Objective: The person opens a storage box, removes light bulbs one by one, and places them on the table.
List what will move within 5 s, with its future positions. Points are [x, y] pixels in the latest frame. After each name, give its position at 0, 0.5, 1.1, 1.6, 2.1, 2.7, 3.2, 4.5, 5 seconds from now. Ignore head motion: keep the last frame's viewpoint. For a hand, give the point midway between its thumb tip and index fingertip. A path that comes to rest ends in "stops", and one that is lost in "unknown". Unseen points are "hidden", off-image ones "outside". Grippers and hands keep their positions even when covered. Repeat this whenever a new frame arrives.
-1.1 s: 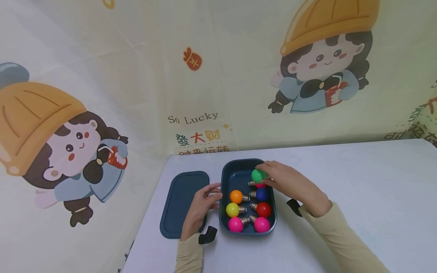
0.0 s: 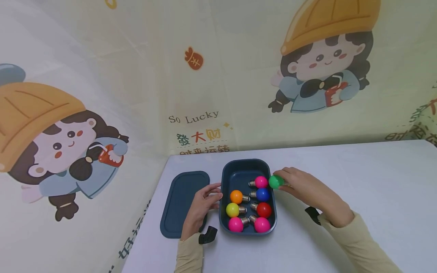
green light bulb: [276, 182] [283, 187] [287, 194] stops
right hand: [280, 186] [286, 192] [290, 199] [290, 199] [291, 199] [291, 196] [285, 193] [251, 194] [241, 195]

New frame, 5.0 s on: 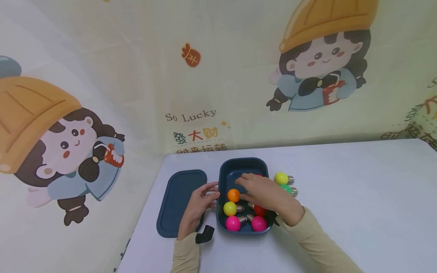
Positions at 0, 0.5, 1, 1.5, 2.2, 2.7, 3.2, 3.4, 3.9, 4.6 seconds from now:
orange light bulb: [234, 196] [234, 196] [233, 195] [233, 196] [234, 192] [239, 189] [246, 189] [249, 189] [261, 190] [277, 193]
right hand: [239, 194] [233, 196] [232, 198] [231, 199] [231, 195] [236, 192] [244, 193] [249, 193] [262, 194] [278, 198]

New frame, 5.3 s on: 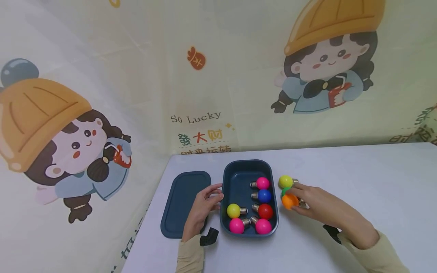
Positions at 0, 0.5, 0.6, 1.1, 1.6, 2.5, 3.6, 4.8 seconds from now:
orange light bulb: [290, 201] [292, 206] [293, 208] [292, 209] [295, 211] [301, 223] stops
right hand: [291, 207] [293, 213] [293, 214] [294, 216] [295, 217] [291, 211] [267, 206] [238, 210]

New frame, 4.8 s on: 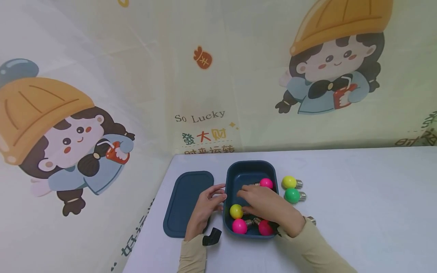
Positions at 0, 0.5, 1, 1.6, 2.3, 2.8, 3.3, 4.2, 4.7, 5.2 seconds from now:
yellow light bulb: [237, 212] [236, 211] [236, 211] [235, 209] [236, 206] [241, 201] [250, 199] [273, 197] [285, 197] [291, 200]
right hand: [240, 208] [235, 210] [234, 211] [233, 213] [233, 210] [238, 206] [248, 205] [275, 204] [285, 204] [291, 209]

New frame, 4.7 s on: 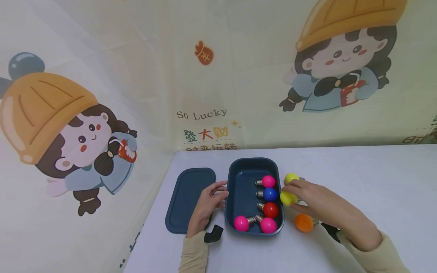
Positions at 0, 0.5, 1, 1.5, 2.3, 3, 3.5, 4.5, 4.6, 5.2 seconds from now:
yellow light bulb: [289, 197] [295, 200] [299, 204] [300, 205] stops
right hand: [289, 205] [296, 210] [299, 214] [300, 214] [299, 213] [297, 211] [291, 211] [266, 210] [264, 211] [250, 218]

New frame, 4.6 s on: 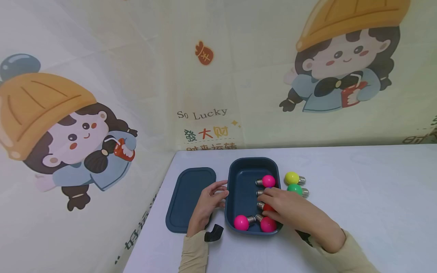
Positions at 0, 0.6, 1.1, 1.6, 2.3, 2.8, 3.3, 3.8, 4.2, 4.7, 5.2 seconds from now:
pink light bulb: [242, 222] [242, 222] [242, 222] [241, 223] [240, 221] [242, 217] [245, 213] [251, 208] [261, 203] [276, 193] [288, 185]
right hand: [263, 212] [250, 219] [243, 225] [241, 226] [241, 224] [241, 222] [245, 218] [251, 215] [262, 211] [277, 200] [290, 193]

